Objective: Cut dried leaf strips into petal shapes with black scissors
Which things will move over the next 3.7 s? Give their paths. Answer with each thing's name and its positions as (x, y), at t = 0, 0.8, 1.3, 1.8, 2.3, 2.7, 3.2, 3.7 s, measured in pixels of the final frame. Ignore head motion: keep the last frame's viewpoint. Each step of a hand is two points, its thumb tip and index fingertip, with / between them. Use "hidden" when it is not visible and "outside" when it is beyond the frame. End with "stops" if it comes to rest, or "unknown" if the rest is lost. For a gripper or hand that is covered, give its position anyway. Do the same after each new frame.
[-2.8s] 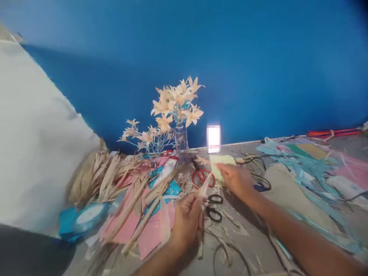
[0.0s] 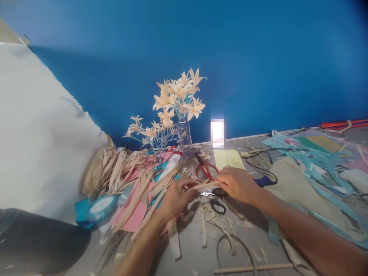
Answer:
dried leaf strip: (205, 186) (211, 181) (209, 190) (204, 179) (207, 178) (208, 193) (205, 174) (211, 189)
thin wooden stick: (214, 182) (216, 182) (217, 183) (227, 168) (211, 187) (223, 186) (236, 164) (227, 182)
left hand: (198, 188)/(202, 189) (208, 190)/(208, 192) (211, 190)/(207, 201) (209, 188)/(208, 196) (211, 188)/(215, 194) (212, 190)/(211, 196) (210, 188)/(207, 197) (215, 192)/(212, 204)

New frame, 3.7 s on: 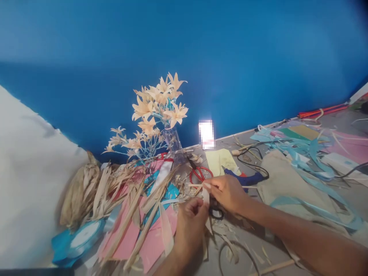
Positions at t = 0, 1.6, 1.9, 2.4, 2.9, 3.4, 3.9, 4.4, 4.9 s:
dried leaf strip: (205, 196) (202, 193) (203, 188) (204, 232) (199, 240) (202, 207) (208, 192) (204, 214) (205, 215)
thin wooden stick: (221, 186) (216, 185) (239, 163) (211, 188) (210, 191) (213, 188) (234, 173) (210, 191) (210, 191)
left hand: (210, 200)/(208, 214) (207, 197)/(208, 207) (209, 198)/(208, 209) (205, 207)/(207, 215) (202, 210)/(207, 213) (201, 213)/(206, 221) (197, 205)/(205, 203) (204, 210)/(212, 217) (204, 212)/(208, 216)
right hand: (205, 187)/(210, 197) (205, 185)/(207, 187) (226, 150)/(223, 151) (207, 196)/(213, 200) (206, 197)/(216, 204) (208, 191)/(220, 201) (221, 171)/(227, 180) (202, 203)/(204, 205) (202, 202)/(206, 206)

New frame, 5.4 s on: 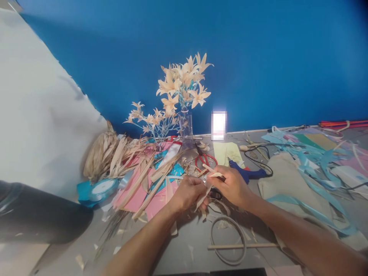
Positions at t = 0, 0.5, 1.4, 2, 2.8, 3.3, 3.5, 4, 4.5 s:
dried leaf strip: (206, 192) (209, 185) (209, 173) (208, 176) (209, 184) (210, 184) (208, 184) (205, 174) (210, 184)
thin wooden stick: (216, 174) (225, 170) (212, 169) (230, 184) (235, 164) (238, 164) (239, 163) (251, 145) (273, 157)
left hand: (206, 191)/(208, 198) (204, 190)/(207, 198) (211, 182)/(207, 190) (207, 187)/(202, 193) (202, 191)/(198, 199) (206, 191)/(197, 196) (203, 191)/(198, 198) (203, 180)/(201, 190) (197, 178)/(205, 171)
right hand: (210, 177)/(213, 183) (215, 171)/(218, 177) (206, 181)/(206, 176) (213, 172)/(213, 168) (229, 165)/(218, 159) (228, 169)/(226, 172) (230, 161)/(224, 154) (249, 144)/(246, 142) (219, 171)/(216, 178)

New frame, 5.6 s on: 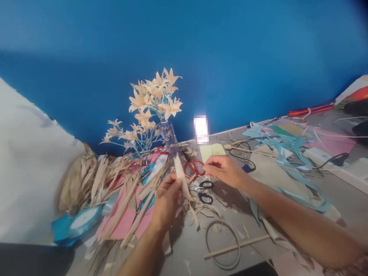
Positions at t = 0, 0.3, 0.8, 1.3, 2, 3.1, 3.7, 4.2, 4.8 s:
dried leaf strip: (182, 176) (177, 183) (168, 177) (166, 169) (176, 167) (177, 152) (186, 162) (179, 171) (172, 158)
black scissors: (201, 190) (203, 190) (200, 185) (197, 181) (198, 179) (195, 173) (199, 179) (197, 184) (195, 173)
left hand: (184, 180)/(181, 184) (178, 176)/(175, 181) (157, 180)/(157, 183) (157, 169)/(155, 170) (169, 165)/(165, 167) (173, 153)/(172, 159) (182, 163)/(180, 169) (179, 158)/(180, 169) (172, 156)/(171, 161)
right hand: (204, 170)/(207, 175) (207, 197)/(208, 190) (205, 190)/(202, 188) (207, 198)/(200, 198) (205, 195)/(206, 197) (199, 189)/(197, 190) (201, 195)/(207, 195) (197, 199)/(212, 195) (197, 186)/(200, 190)

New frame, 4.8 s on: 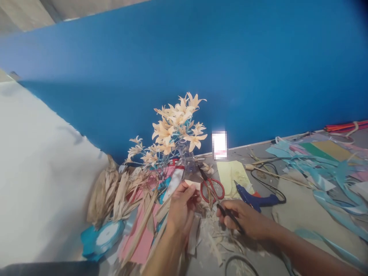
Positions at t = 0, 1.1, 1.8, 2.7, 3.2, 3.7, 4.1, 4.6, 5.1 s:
dried leaf strip: (193, 186) (199, 193) (205, 196) (206, 197) (205, 194) (208, 201) stops
black scissors: (220, 207) (222, 213) (220, 213) (221, 215) (220, 215) (223, 215) stops
left hand: (195, 185)/(192, 188) (203, 193)/(199, 195) (209, 196)/(205, 200) (207, 195)/(203, 201) (208, 196)/(204, 202) (211, 199)/(205, 204) stops
right hand: (221, 222)/(222, 222) (223, 229)/(232, 238) (223, 231)/(233, 237) (221, 230)/(236, 240) (229, 221)/(229, 239) (226, 230)/(234, 240) (228, 232)/(235, 242) (225, 231)/(236, 241) (231, 228)/(235, 242)

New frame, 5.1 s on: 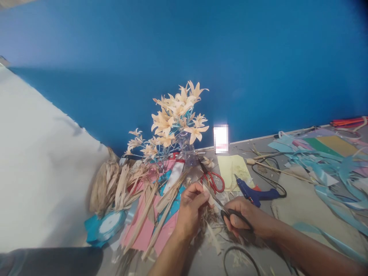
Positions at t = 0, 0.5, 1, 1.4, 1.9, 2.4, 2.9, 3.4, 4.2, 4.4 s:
dried leaf strip: (208, 194) (207, 193) (210, 198) (216, 198) (221, 199) (225, 206) (226, 205) (227, 202) (210, 193) (209, 194)
black scissors: (223, 209) (223, 209) (222, 207) (231, 192) (232, 193) (229, 194) (233, 191) (237, 189) (224, 207) (224, 208)
left hand: (209, 192)/(204, 197) (209, 192)/(203, 197) (213, 192)/(208, 200) (216, 195)/(212, 198) (217, 192)/(219, 200) (223, 199)/(221, 207) (227, 203)/(222, 208) (222, 200)/(221, 206) (212, 197)/(209, 198) (211, 197)/(209, 198)
right hand: (231, 220)/(234, 233) (226, 223)/(236, 232) (222, 222)/(237, 230) (225, 208)/(223, 208) (223, 207)/(228, 209) (227, 210)/(231, 211) (230, 208)/(233, 209) (228, 204)/(232, 204) (232, 222)/(236, 230) (233, 226)/(236, 230)

